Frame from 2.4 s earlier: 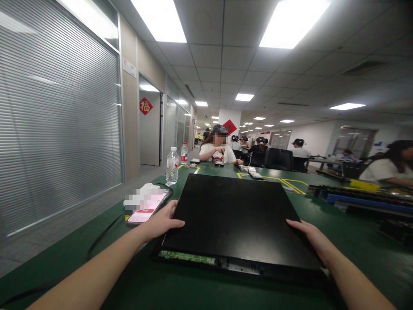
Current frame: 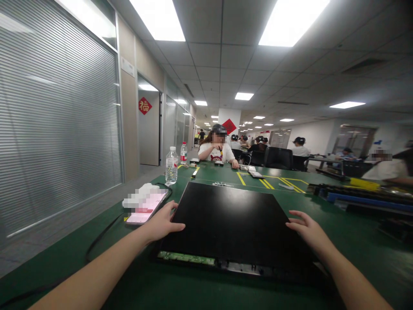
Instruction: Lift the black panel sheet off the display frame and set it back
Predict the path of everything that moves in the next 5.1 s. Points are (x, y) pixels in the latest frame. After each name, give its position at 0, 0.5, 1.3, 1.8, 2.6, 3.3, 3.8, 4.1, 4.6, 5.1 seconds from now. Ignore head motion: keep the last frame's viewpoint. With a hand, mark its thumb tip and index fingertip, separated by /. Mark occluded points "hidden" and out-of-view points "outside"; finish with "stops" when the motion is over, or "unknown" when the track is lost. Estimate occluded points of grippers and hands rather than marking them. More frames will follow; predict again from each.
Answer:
left hand: (186, 226)/(185, 211) (184, 228)/(182, 213) (183, 228)/(181, 214) (184, 228)/(184, 212) (173, 220)/(182, 217) (170, 221)/(180, 221) (171, 220)/(180, 210) (171, 220)/(183, 210) (175, 217)/(180, 205) (179, 217)/(178, 207)
right hand: (287, 222)/(289, 213) (288, 223)/(289, 215) (286, 227)/(283, 220) (284, 228)/(282, 223) (285, 229)/(282, 223) (287, 228)/(283, 223) (289, 230)/(283, 223) stops

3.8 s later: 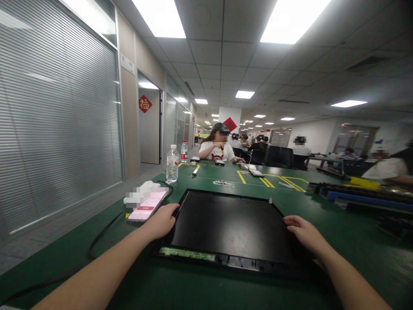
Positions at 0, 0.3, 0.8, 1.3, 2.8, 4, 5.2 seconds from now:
left hand: (172, 217)/(181, 206) (173, 216)/(184, 206) (177, 213)/(181, 201) (181, 214)/(179, 203) (178, 215)/(178, 203) (181, 207)/(177, 196) (187, 204)/(186, 198)

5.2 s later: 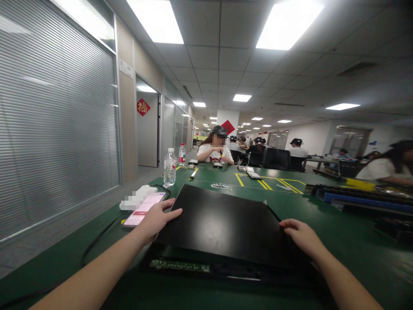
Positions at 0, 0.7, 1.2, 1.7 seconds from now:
black panel sheet: (227, 223) (233, 207) (246, 212) hidden
left hand: (182, 209)/(182, 203) (174, 198)/(175, 191) (179, 202)/(185, 198) (176, 259)/(194, 217)
right hand: (287, 229)/(280, 225) (292, 211)/(286, 203) unknown

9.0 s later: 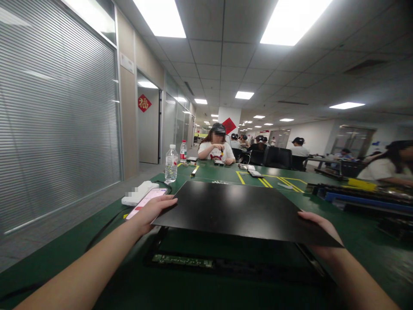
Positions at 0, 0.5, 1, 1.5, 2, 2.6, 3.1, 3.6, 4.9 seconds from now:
black panel sheet: (237, 210) (233, 202) (235, 201) (234, 215) stops
left hand: (180, 200)/(180, 199) (175, 193)/(176, 182) (179, 197)/(179, 187) (188, 214)/(183, 201) (187, 215)/(183, 199) stops
right hand: (296, 216)/(294, 211) (290, 214)/(284, 199) (291, 215)/(288, 201) (284, 224)/(279, 215) (284, 223)/(278, 217) (283, 224)/(278, 227) (282, 219)/(288, 217) (282, 220)/(283, 219) (280, 222)/(279, 220)

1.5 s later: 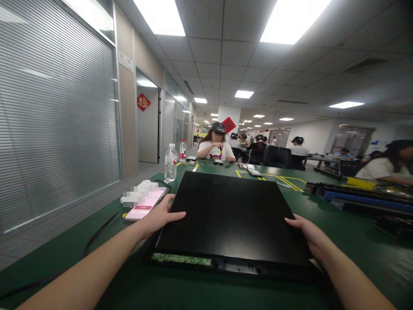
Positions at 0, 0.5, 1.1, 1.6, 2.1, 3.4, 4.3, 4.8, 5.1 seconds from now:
right hand: (283, 222)/(278, 213) (283, 222)/(278, 215) (282, 222)/(277, 225) (281, 217)/(288, 215) (281, 218)/(283, 217) (280, 220)/(278, 219) stops

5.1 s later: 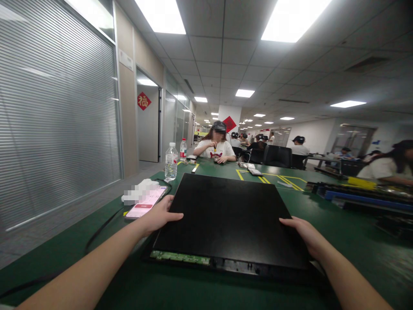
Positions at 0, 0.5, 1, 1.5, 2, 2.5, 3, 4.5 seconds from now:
black panel sheet: (232, 216) (232, 217) (232, 217) (232, 217) (232, 216) (231, 219) (229, 222) (229, 226)
left hand: (186, 214)/(182, 200) (185, 214)/(182, 199) (186, 213)/(182, 199) (186, 213)/(182, 200) (186, 213)/(182, 201) (185, 214)/(184, 202) (183, 217)/(179, 204) (176, 212)/(177, 205)

